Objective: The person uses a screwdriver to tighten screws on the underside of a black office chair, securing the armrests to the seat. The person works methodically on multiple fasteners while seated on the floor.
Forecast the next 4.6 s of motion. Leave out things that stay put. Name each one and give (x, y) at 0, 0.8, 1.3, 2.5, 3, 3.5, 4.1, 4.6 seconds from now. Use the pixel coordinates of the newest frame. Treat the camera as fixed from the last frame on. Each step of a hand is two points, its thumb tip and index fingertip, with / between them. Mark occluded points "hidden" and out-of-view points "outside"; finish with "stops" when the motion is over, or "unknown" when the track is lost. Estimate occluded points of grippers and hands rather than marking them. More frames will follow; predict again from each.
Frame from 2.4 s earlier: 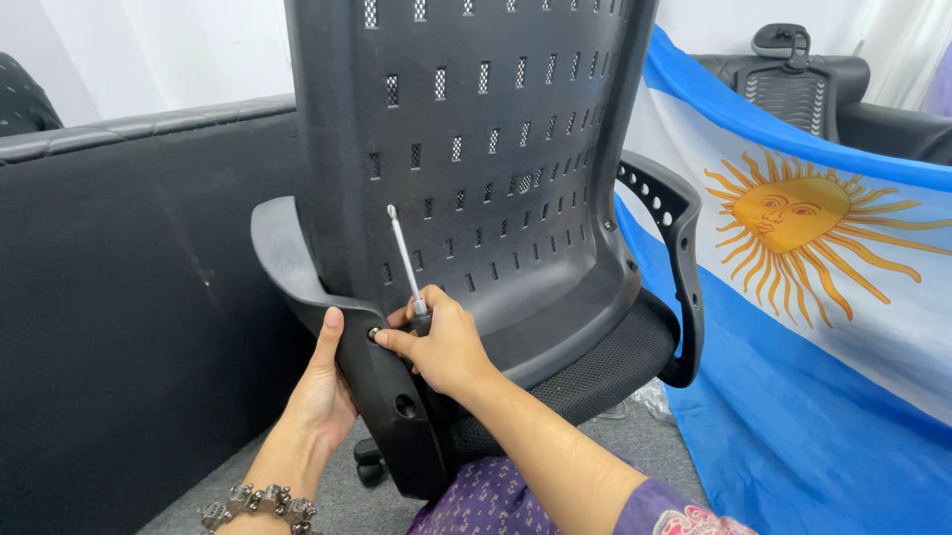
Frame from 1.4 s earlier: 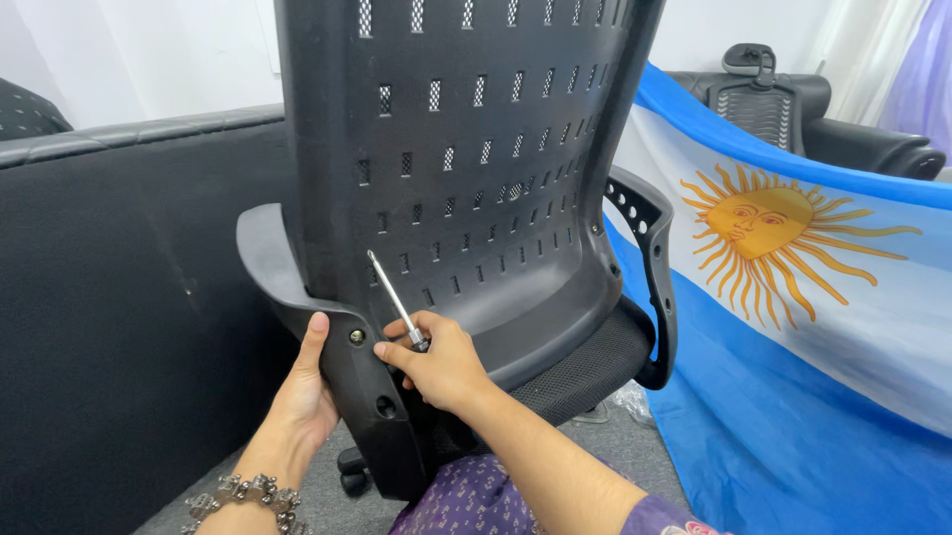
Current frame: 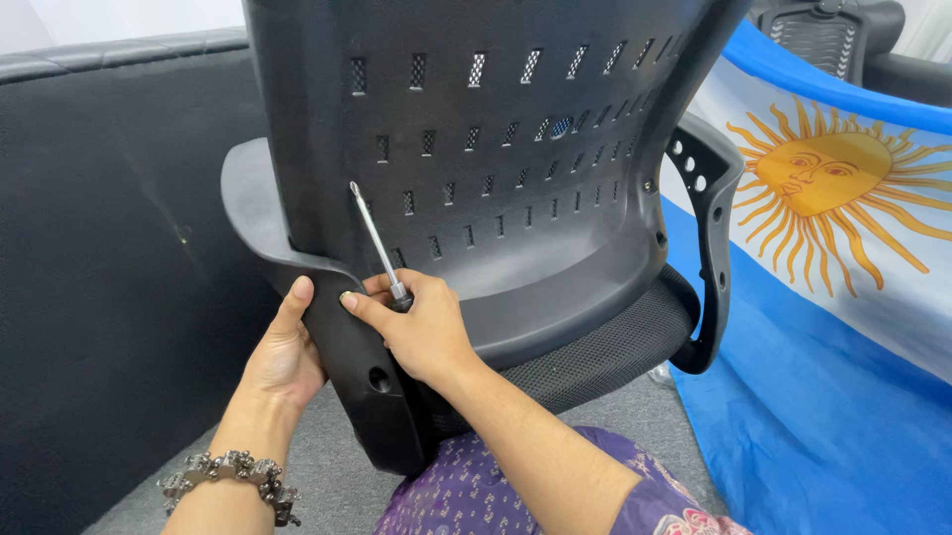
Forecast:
black-handled screwdriver: (399, 293) (403, 296) (403, 297) (421, 371) (417, 370) (420, 375) (431, 373) (417, 386)
black office chair seat with armrests: (543, 379) (545, 374) (552, 380) (550, 356) (547, 355) (546, 357) (549, 354) (544, 360)
right hand: (350, 300)/(372, 295) (343, 310)/(362, 296) (341, 308)/(376, 306) (411, 395)/(430, 364) (407, 395)/(427, 386) (419, 398)/(434, 362) (426, 386)/(425, 364) (398, 395)/(414, 373)

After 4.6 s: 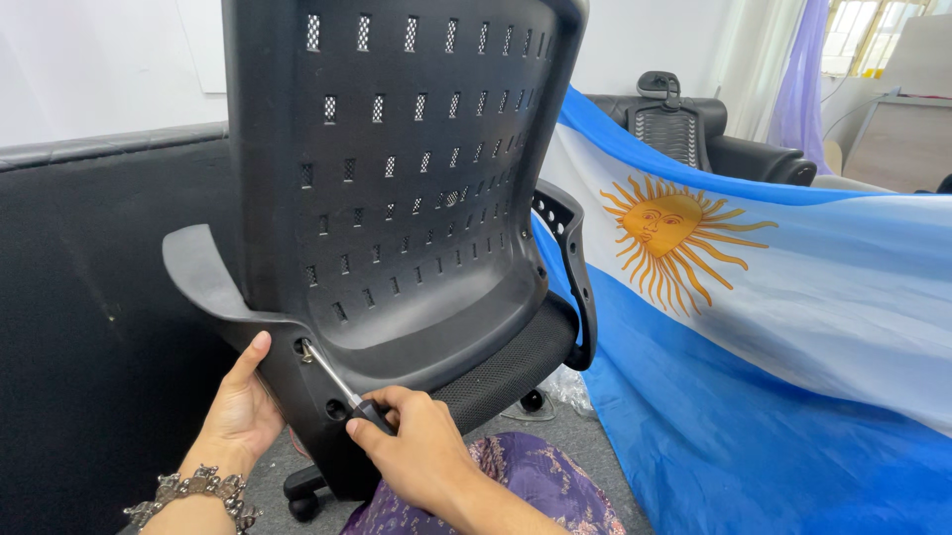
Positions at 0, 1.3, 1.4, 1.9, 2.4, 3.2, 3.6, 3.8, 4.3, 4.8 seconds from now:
black-handled screwdriver: (367, 413) (334, 361) (338, 347) (336, 319) (341, 321) (347, 327) (395, 383) (403, 403) (398, 404) (417, 404)
small brass screw: (305, 355) (301, 344) hidden hidden hidden (294, 343) stops
left hand: (266, 331)/(295, 334) (267, 334)/(295, 332) (268, 333)/(296, 331) (268, 331)/(303, 333) (266, 333)/(303, 335) (275, 338)/(300, 334) (291, 341)/(286, 333) stops
right hand: (351, 421)/(364, 404) (303, 348)/(324, 378) (301, 348)/(324, 369) (296, 343)/(306, 337) (298, 341)/(308, 337) (299, 340)/(321, 341) (320, 301)/(334, 326) (371, 303)/(368, 329) (414, 306)/(398, 321) (408, 417)/(418, 390)

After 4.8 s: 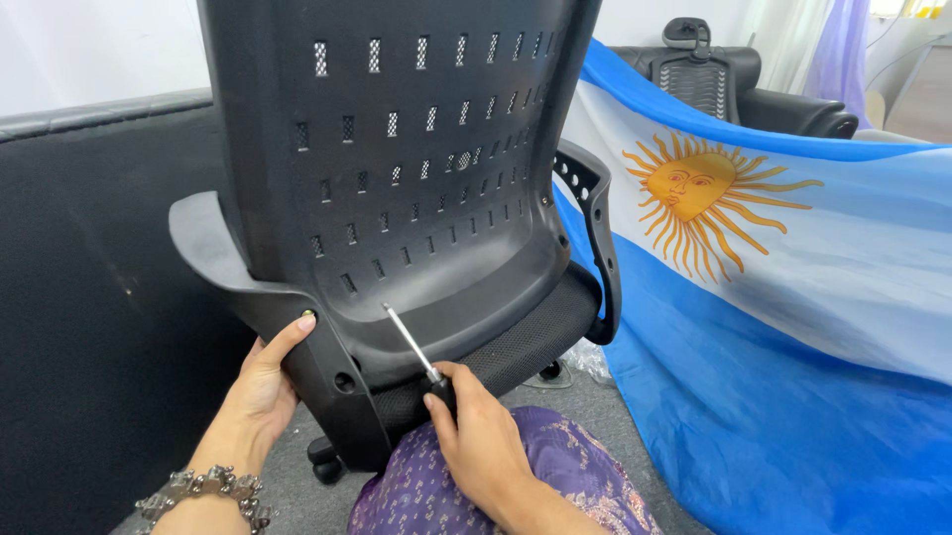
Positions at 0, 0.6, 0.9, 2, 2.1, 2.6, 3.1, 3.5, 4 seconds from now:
black-handled screwdriver: (439, 383) (379, 372) (378, 375) (352, 387) (353, 384) (372, 390) (374, 385) (362, 392) (366, 390)
right hand: (430, 397)/(439, 369) (375, 385)/(385, 360) (372, 388)/(379, 372) (357, 368)/(333, 408) (366, 365)/(337, 401) (375, 408)/(384, 407) (375, 408)/(395, 388) (369, 377)/(353, 401) (373, 385)/(370, 415)

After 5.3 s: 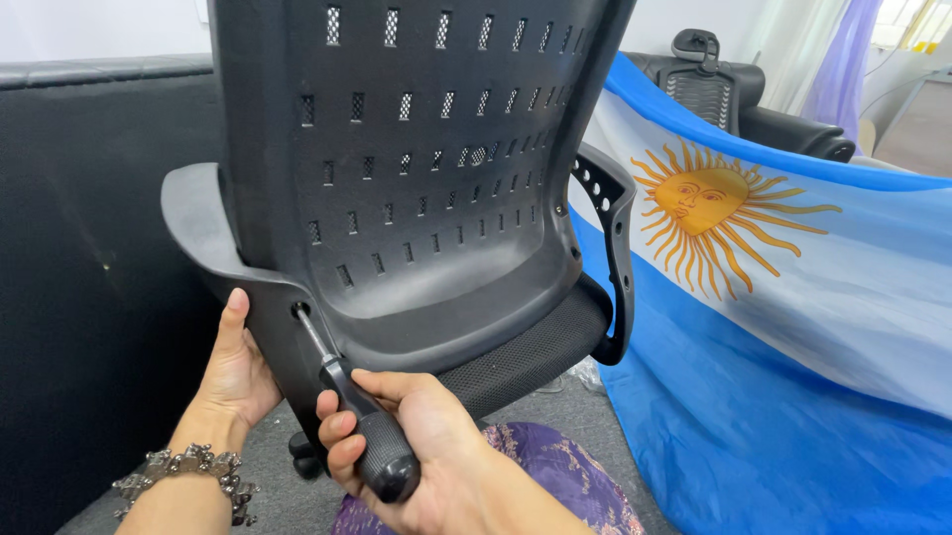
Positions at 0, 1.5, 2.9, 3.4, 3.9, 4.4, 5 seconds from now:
black-handled screwdriver: (341, 380) (337, 386) (352, 373) (302, 202) (177, 231) (248, 181) (285, 243)
black slotted chair backrest: (419, 126) (419, 126) (419, 126) (419, 126) (376, 226) (391, 207) (372, 204)
black office chair seat with armrests: (491, 376) (484, 375) (482, 365) (417, 408) (400, 416) (376, 392) (373, 392)
left hand: (237, 288)/(305, 299) (229, 288)/(308, 300) (209, 278)/(291, 292) (211, 269)/(272, 270) (187, 279)/(263, 286) (246, 318)/(262, 314) (208, 291)/(249, 301)
right hand: (358, 372)/(335, 402) (349, 378)/(329, 401) (351, 391)/(350, 391) (268, 248)/(288, 223) (258, 224)/(218, 214) (334, 216)/(271, 184) (294, 295)/(282, 278)

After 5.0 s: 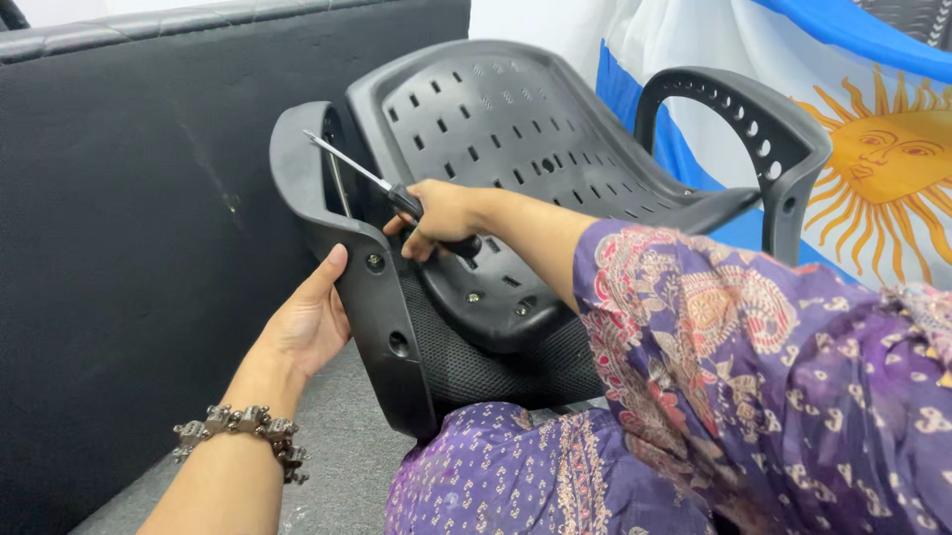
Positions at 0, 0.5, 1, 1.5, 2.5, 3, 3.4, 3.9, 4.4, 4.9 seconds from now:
black-handled screwdriver: (403, 199) (568, 117) (418, 217) (391, 274) (477, 207) (684, 107) (680, 170) (626, 234) (616, 238) (673, 221)
black slotted chair backrest: (513, 156) (514, 177) (514, 177) (514, 177) (514, 177) (540, 167) (563, 158) (579, 131) (569, 110) (575, 111)
black office chair seat with armrests: (513, 364) (564, 329) (593, 318) (589, 311) (617, 365) stops
small brass screw: (375, 262) (375, 262) (394, 262) (399, 260) (411, 255) (500, 254) (555, 254) (610, 253) (607, 257) (567, 265)
left hand: (338, 246)/(371, 257) (349, 247)/(378, 255) (357, 252)/(387, 261) (322, 246)/(383, 264) (307, 243)/(313, 272) (631, 223)/(594, 166) (574, 323)/(600, 273) (573, 338)/(543, 289) (413, 110)/(380, 124) (436, 137)/(411, 125)
right hand: (411, 253)/(399, 235) (535, 155)/(553, 159) (385, 277)/(418, 257) (392, 287)/(388, 259) (418, 255)/(437, 246) (627, 158)/(655, 140) (630, 204)/(658, 188) (585, 269)/(612, 260) (580, 278)/(609, 269) (637, 251)/(661, 244)

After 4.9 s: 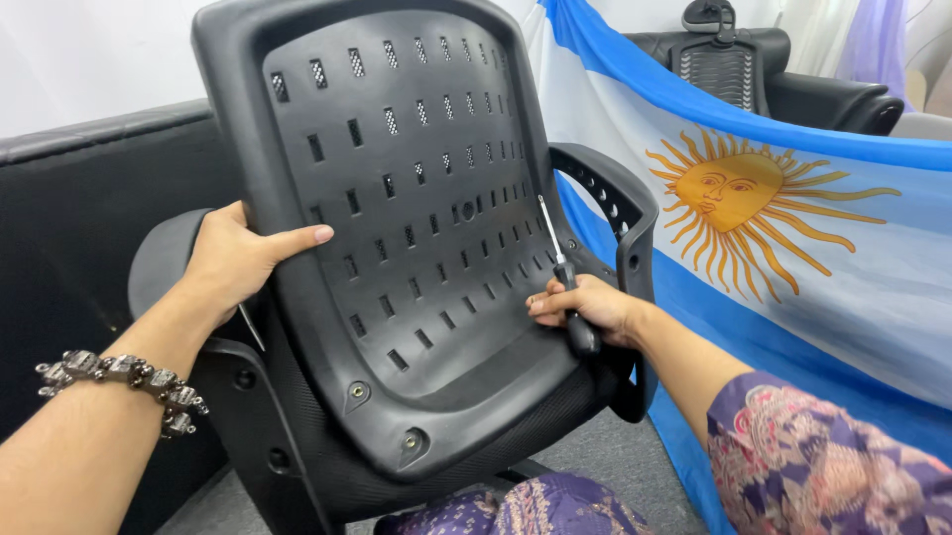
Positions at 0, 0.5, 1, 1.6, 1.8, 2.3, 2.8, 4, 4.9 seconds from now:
black-handled screwdriver: (565, 275) (538, 271) (385, 341) (396, 359) (403, 334) (497, 304) (482, 317) (576, 312) (597, 326)
black slotted chair backrest: (424, 215) (422, 184) (397, 195) (390, 206) (380, 206) (367, 210) (376, 204) (543, 168) (589, 176)
black office chair seat with armrests: (461, 461) (461, 461) (461, 461) (461, 461) (461, 461) (410, 462) (427, 465) (612, 422) (626, 427)
small brass screw: (451, 344) (410, 358) (364, 375) (351, 412) (347, 380) (444, 343) (444, 348) hidden hidden
left hand: (322, 235)/(301, 224) (277, 193)/(266, 181) (241, 176)/(258, 195) (230, 179)/(247, 180) (217, 127)/(229, 139) (155, 129)/(198, 125) (236, 253)/(161, 221) (504, 275)/(483, 247) (474, 265)/(457, 273)
right hand: (539, 306)/(559, 296) (506, 298)/(529, 292) (368, 386)/(396, 378) (357, 409)/(390, 393) (359, 372)/(393, 366) (456, 334)/(486, 331) (451, 350)/(478, 349) (547, 343)/(570, 338) (556, 357)/(587, 355)

